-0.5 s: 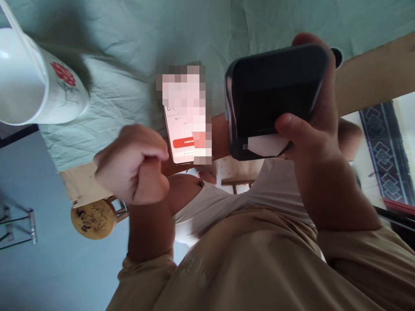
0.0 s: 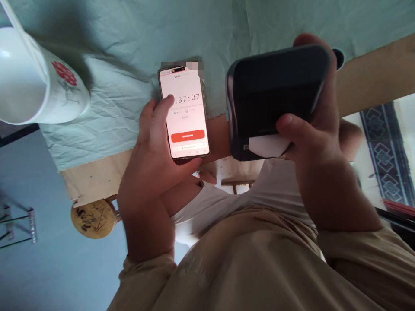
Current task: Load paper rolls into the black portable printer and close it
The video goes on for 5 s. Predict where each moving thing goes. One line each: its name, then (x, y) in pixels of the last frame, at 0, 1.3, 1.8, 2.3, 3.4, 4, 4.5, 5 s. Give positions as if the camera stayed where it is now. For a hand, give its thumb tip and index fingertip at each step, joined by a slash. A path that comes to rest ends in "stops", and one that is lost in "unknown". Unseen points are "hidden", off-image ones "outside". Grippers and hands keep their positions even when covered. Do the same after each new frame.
black portable printer: (276, 102) (264, 155) (257, 155) (268, 147) (266, 121) (261, 121) stops
white paper roll with narrow core: hidden hidden hidden (266, 175) outside (400, 28) stops
smartphone with lit screen: (184, 112) (176, 89) stops
left hand: (206, 167)/(173, 99) (218, 123)/(247, 128) (222, 119)/(236, 135) (234, 111)/(251, 110) (236, 96)/(249, 109) (223, 98)/(247, 108) (216, 101)/(247, 110) (234, 105)/(244, 109)
right hand: (277, 137)/(297, 38) (273, 172)/(289, 99) (267, 181)/(298, 105) unknown

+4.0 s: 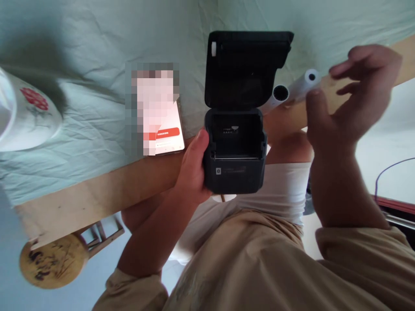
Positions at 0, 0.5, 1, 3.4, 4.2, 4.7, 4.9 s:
black portable printer: (237, 140) (234, 141) (237, 142) (244, 152) (241, 149) (237, 144) (235, 144)
white paper roll with wide black core: (276, 98) (285, 110) (302, 132) (246, 154) (275, 154) (270, 121) (269, 110)
left hand: (203, 122)/(224, 130) (198, 125)/(224, 131) (213, 129)/(222, 130) (224, 137)/(227, 134) (232, 141)/(229, 132) (215, 134)/(224, 133) (213, 135)/(223, 135)

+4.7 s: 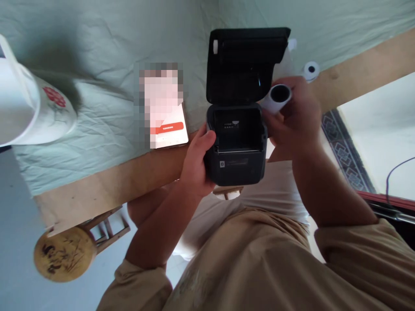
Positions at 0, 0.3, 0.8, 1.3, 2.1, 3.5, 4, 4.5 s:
black portable printer: (238, 134) (236, 134) (237, 134) (238, 133) (241, 136) (248, 152) (244, 149) (250, 147)
white paper roll with narrow core: (309, 73) (309, 73) (300, 75) (327, 106) (273, 124) hidden hidden (249, 154)
white paper roll with wide black core: (270, 109) (269, 100) stops
left hand: (217, 123)/(226, 124) (216, 125)/(224, 126) (217, 122)/(225, 126) (216, 126)/(224, 126) (228, 128)/(226, 123) (236, 159)/(230, 128) (214, 124)/(228, 131) (230, 135)/(234, 126)

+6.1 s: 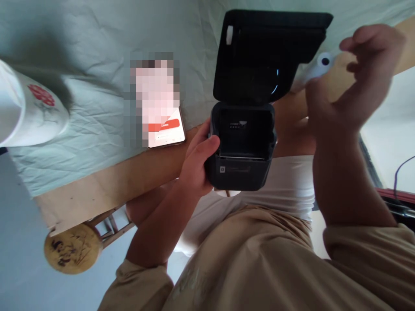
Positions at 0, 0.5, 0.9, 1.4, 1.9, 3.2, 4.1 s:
black portable printer: (243, 135) (236, 133) (241, 134) (240, 135) (242, 135) (238, 144) (239, 136)
white paper roll with wide black core: hidden (274, 92) (263, 107) (244, 132) (244, 144) hidden (243, 136)
left hand: (218, 130)/(225, 129) (209, 125)/(224, 121) (224, 126)/(223, 124) (228, 130)/(224, 123) (244, 160)/(217, 109) (202, 121)/(219, 124) (217, 124)/(223, 117)
right hand: (303, 87)/(333, 44) (261, 103)/(278, 53) unknown

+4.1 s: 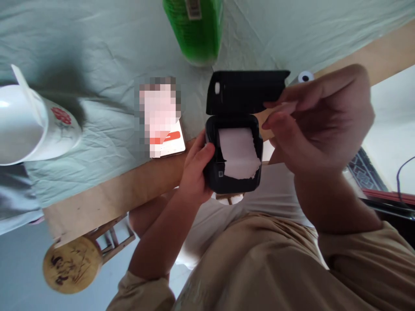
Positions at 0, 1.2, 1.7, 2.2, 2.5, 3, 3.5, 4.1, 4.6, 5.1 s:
black portable printer: (235, 145) (234, 144) (234, 144) (233, 145) (234, 143) (228, 144) (234, 149) (231, 154) (233, 157) (234, 149)
white paper roll with narrow core: (303, 80) (303, 80) (303, 80) (323, 78) (317, 96) (237, 143) (237, 164) hidden hidden (233, 153)
white paper roll with wide black core: (237, 145) (287, 107) (264, 107) stops
left hand: (214, 135)/(219, 129) (214, 134)/(216, 137) (212, 134)/(217, 134) (211, 134)/(216, 132) (218, 137)/(216, 128) (229, 151)/(215, 130) (232, 168)/(208, 124) (210, 143)/(214, 128) (200, 133)/(214, 131) (216, 142)/(220, 128)
right hand: (267, 116)/(281, 115) (263, 119)/(268, 109) (289, 103)/(311, 69) (309, 82)/(326, 58) (274, 134)/(282, 91) (236, 172)/(239, 168) (257, 138)/(257, 98) (238, 159)/(239, 109) (242, 173)/(237, 127) (257, 140)/(264, 135)

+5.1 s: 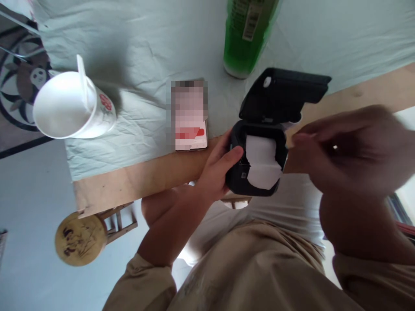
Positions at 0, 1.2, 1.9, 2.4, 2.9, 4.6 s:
black portable printer: (258, 150) (258, 148) (255, 146) (257, 147) (258, 147) (257, 160)
white paper roll with narrow core: (261, 153) (320, 101) stops
white paper roll with wide black core: (294, 114) (294, 114) (320, 119) (269, 137) (259, 153) hidden
left hand: (245, 141)/(245, 129) (240, 140)/(240, 128) (239, 136)/(237, 128) (246, 137)/(240, 130) (255, 163)/(237, 126) (242, 153)/(243, 134)
right hand: (284, 145)/(293, 140) (303, 117)/(322, 92) (328, 123)/(328, 94) (272, 145)/(271, 138) unknown

